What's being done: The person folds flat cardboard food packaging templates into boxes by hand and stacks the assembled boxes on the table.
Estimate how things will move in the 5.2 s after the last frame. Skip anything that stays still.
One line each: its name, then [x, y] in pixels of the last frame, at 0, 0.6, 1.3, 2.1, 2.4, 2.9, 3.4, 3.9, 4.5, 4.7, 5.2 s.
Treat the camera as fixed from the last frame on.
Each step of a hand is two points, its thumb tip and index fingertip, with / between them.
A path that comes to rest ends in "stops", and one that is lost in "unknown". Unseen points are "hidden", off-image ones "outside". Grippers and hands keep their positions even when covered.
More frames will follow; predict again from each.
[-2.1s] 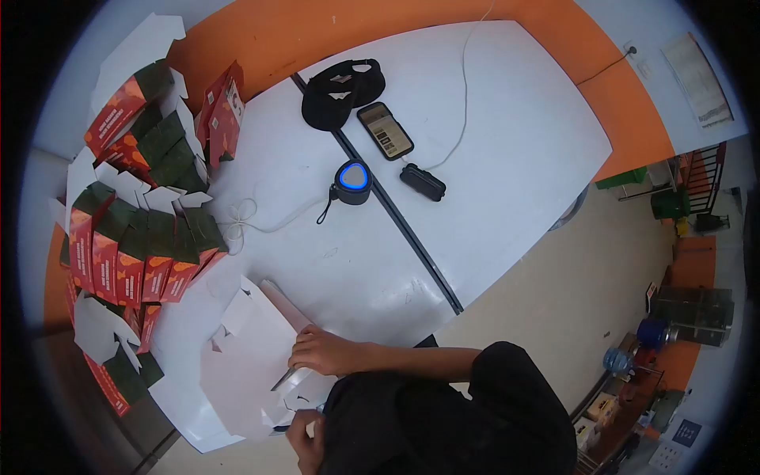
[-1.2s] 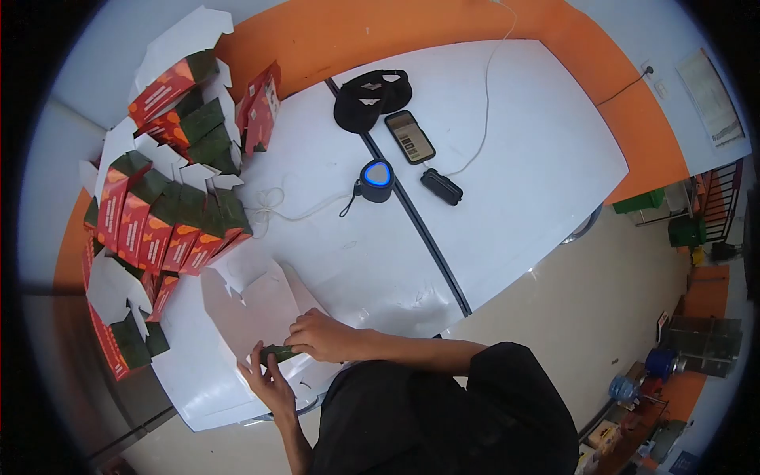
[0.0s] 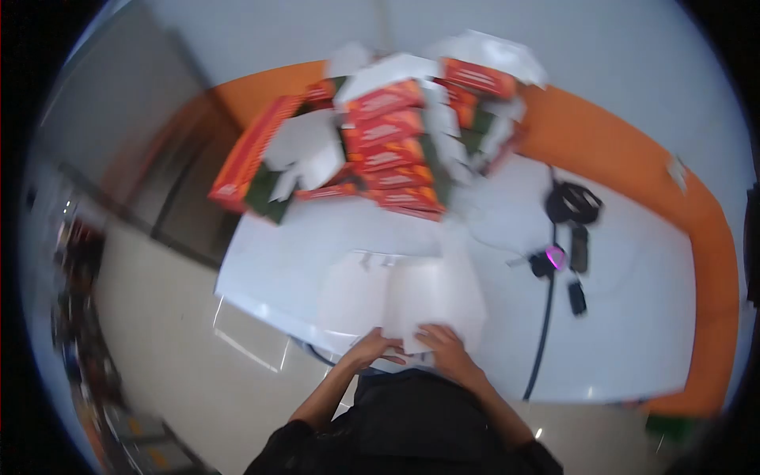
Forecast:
red and green cardboard food box: [430, 302] [439, 285] [432, 281] [417, 310] [416, 293] [436, 241] [496, 33] [472, 54] stops
red and green cardboard food box: [354, 294] [354, 294] [354, 294] [354, 294] [354, 294] [354, 294] [354, 294] [387, 299] [385, 293] [382, 295] [384, 301]
left hand: [404, 342]/[406, 339] [421, 334]/[426, 318] [396, 324]/[391, 317] [415, 328]/[410, 325] [417, 330]/[414, 325] [448, 302]/[449, 286] [406, 358]/[413, 327] [405, 339]/[405, 335] [386, 336]/[392, 330] [377, 324]/[378, 318] [413, 327]/[415, 324]
right hand: [429, 350]/[419, 333] [436, 324]/[430, 318] [437, 339]/[431, 320] [425, 326]/[428, 308] [423, 328]/[419, 313] [419, 327]/[446, 271] [520, 43]/[561, 29] [467, 313]/[470, 279] [432, 338]/[426, 328] [431, 332]/[427, 325] [424, 317]/[425, 306]

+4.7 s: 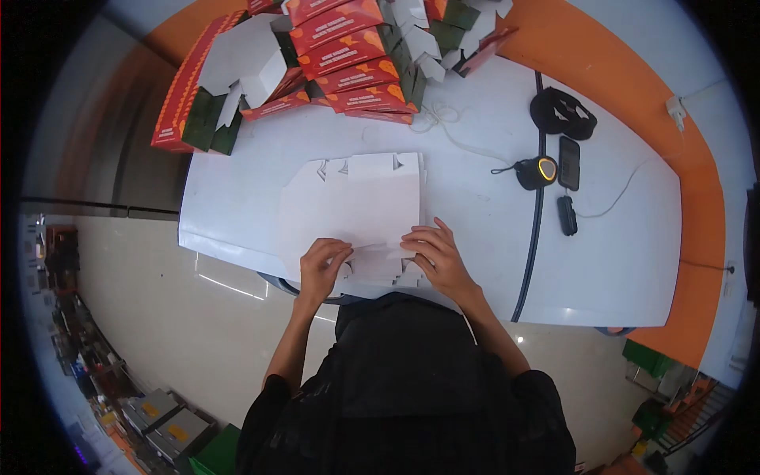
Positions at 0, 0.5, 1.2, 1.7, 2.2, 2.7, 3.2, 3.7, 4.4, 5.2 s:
red and green cardboard food box: [351, 214] [354, 220] [353, 183] [354, 177] [382, 189] [380, 235] [358, 211] [414, 198] [406, 211] [393, 215]
left hand: [348, 252]/[348, 245] [390, 254]/[392, 250] [340, 249]/[331, 222] [368, 225]/[358, 203] [381, 258]/[390, 242] [368, 259]/[360, 238] [364, 243]/[359, 227] [380, 236]/[392, 209] [381, 249]/[389, 241] [379, 243]/[379, 241]
right hand: [411, 257]/[405, 249] [402, 241]/[402, 228] [407, 232]/[405, 228] [402, 240]/[398, 226] [391, 256]/[388, 240] [402, 242]/[406, 187] [406, 246]/[390, 229] [413, 226]/[407, 221] [407, 252]/[397, 233] [398, 233]/[397, 214]

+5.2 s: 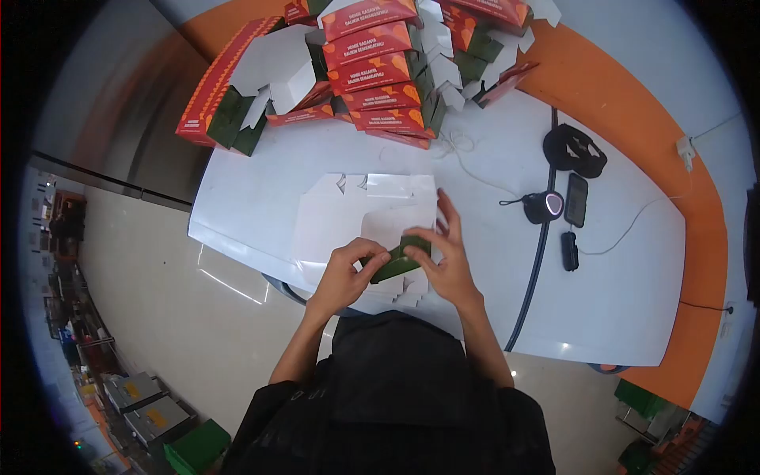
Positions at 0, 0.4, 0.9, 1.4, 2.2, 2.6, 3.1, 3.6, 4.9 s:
red and green cardboard food box: [401, 235] [399, 206] outside outside stops
red and green cardboard food box: [332, 216] [332, 216] [332, 216] [371, 227] [374, 226] [359, 239] [358, 213] [361, 208] [419, 217]
left hand: [385, 259]/[386, 257] [423, 265]/[419, 240] [379, 310]/[389, 269] [375, 291]/[380, 279] [382, 254]/[383, 252] [405, 261]/[408, 258] [366, 263]/[362, 245] [386, 240]/[392, 226] [367, 262]/[349, 213]
right hand: [404, 252]/[405, 233] [402, 276]/[421, 227] outside [460, 240]/[466, 206] [420, 266]/[426, 250] [422, 267]/[422, 251] [433, 252]/[428, 240] [415, 263]/[412, 250] [418, 275]/[410, 265]

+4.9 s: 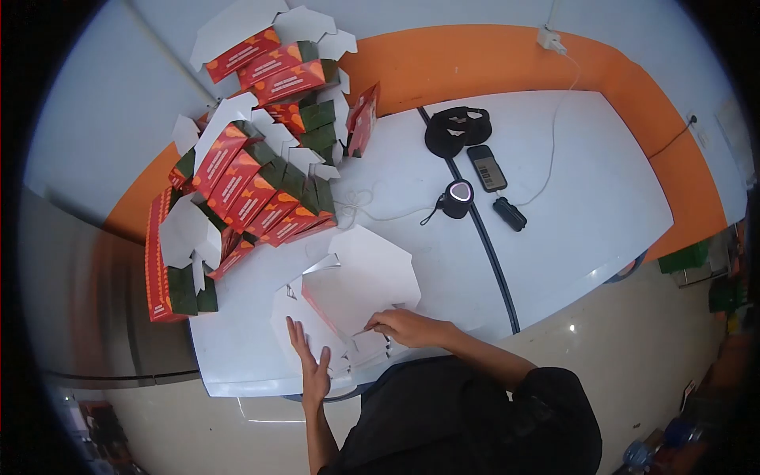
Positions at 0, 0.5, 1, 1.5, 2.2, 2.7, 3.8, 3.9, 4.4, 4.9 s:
red and green cardboard food box: [356, 285] [356, 301] [348, 311] [350, 316] [352, 321] [344, 309] [379, 315] [370, 315] [411, 188] [150, 95]
left hand: [330, 347]/[294, 320] [342, 335]/[337, 329] [335, 345]/[329, 345] [340, 357]/[337, 350] [357, 357]/[353, 357] [344, 354]/[273, 333] [397, 329]/[399, 328] [388, 326]/[392, 320] [349, 364]/[335, 346] [384, 370]/[359, 343]
right hand: [378, 331]/[368, 327] [369, 334]/[364, 328] [360, 346]/[345, 327] [355, 366]/[338, 352] [364, 342]/[358, 333] [379, 334]/[372, 296] [414, 355]/[394, 314] [413, 344]/[401, 318] [427, 265]/[438, 250] [110, 167]/[113, 138]

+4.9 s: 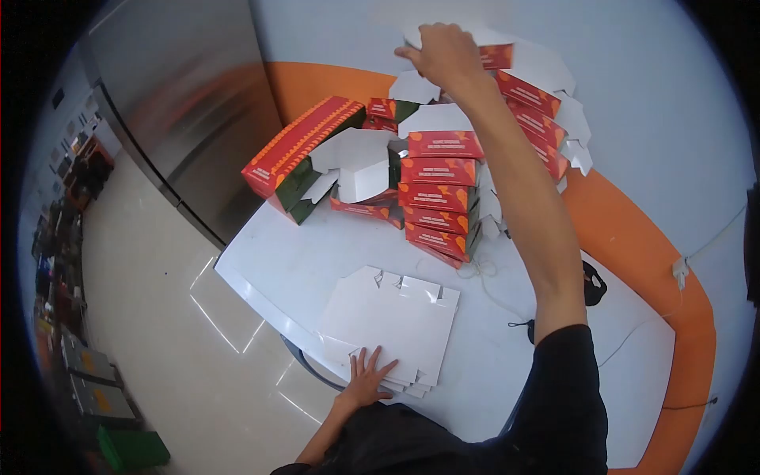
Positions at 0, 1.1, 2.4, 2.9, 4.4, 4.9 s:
red and green cardboard food box: [475, 50] [382, 111] stops
red and green cardboard food box: [389, 327] [389, 327] [389, 327] [395, 325] [394, 325] [404, 319]
left hand: [391, 397]/[396, 363] [383, 382]/[390, 372] [306, 131]/[323, 97] [358, 375]/[378, 351] [389, 338]/[391, 337] [389, 339]/[389, 342]
right hand: [402, 51]/[423, 37] [411, 391]/[425, 368] [392, 376]/[439, 373] [408, 395]/[433, 374] [429, 375]/[435, 365] [416, 354]/[425, 348]

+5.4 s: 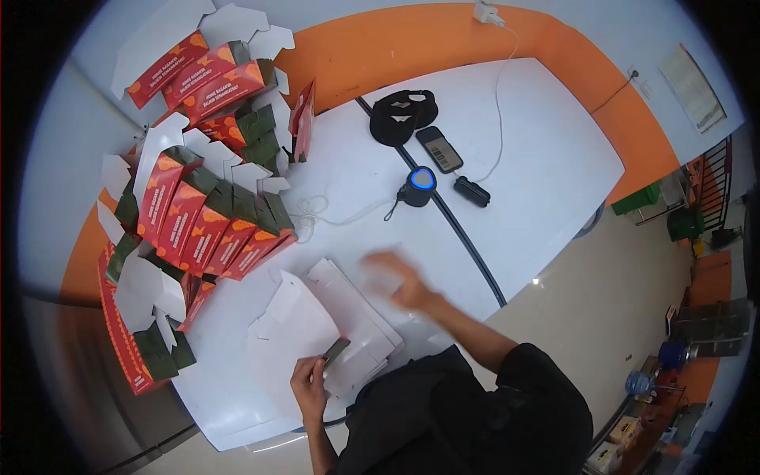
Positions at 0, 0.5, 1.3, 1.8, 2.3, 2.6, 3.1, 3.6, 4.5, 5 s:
red and green cardboard food box: [291, 338] [291, 335] [285, 355] [288, 359] [284, 360] [272, 368] [301, 343] [318, 364] [320, 323] [332, 316]
left hand: [320, 362]/[323, 360] [329, 362]/[329, 355] [310, 419]/[306, 417] [279, 394]/[251, 391] [275, 385]/[259, 378] [271, 397]/[259, 390] [304, 383]/[300, 370] [322, 387]/[286, 380] [323, 387]/[304, 368] [324, 369]/[324, 371]
right hand: [370, 288]/[368, 270] [440, 168]/[444, 153] [326, 345]/[324, 341] [319, 365]/[309, 358] [316, 371]/[306, 363] [310, 368]/[300, 361] [316, 376]/[307, 371] [305, 423]/[287, 407] [352, 366]/[345, 366] [337, 363]/[329, 356]

